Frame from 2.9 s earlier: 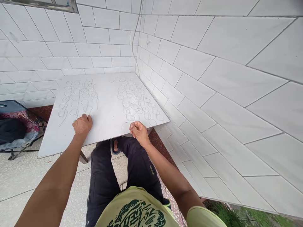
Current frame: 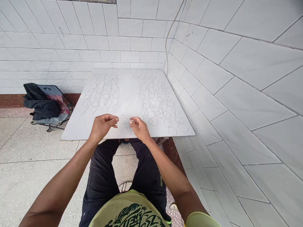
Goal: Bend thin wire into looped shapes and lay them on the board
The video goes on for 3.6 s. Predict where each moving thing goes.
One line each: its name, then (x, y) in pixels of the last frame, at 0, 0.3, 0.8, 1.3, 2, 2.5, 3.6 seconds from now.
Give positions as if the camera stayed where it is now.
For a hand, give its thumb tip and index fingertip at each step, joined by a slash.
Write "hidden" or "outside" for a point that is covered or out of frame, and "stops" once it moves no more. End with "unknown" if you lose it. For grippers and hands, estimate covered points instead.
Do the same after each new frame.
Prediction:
thin wire loop: (124, 120) (120, 122) (117, 126) (118, 126) (118, 127) (118, 125) (114, 108)
left hand: (119, 118)/(118, 120) (117, 120)/(115, 121) (114, 120)/(112, 122) (115, 129)/(118, 121) (117, 127)/(117, 131) (115, 129)/(117, 120) (88, 126)/(84, 122)
right hand: (130, 122)/(129, 121) (125, 126)/(126, 131) (122, 129)/(126, 134) (123, 127)/(126, 133) (122, 130)/(123, 135) (122, 126)/(124, 131) (118, 107)/(119, 110)

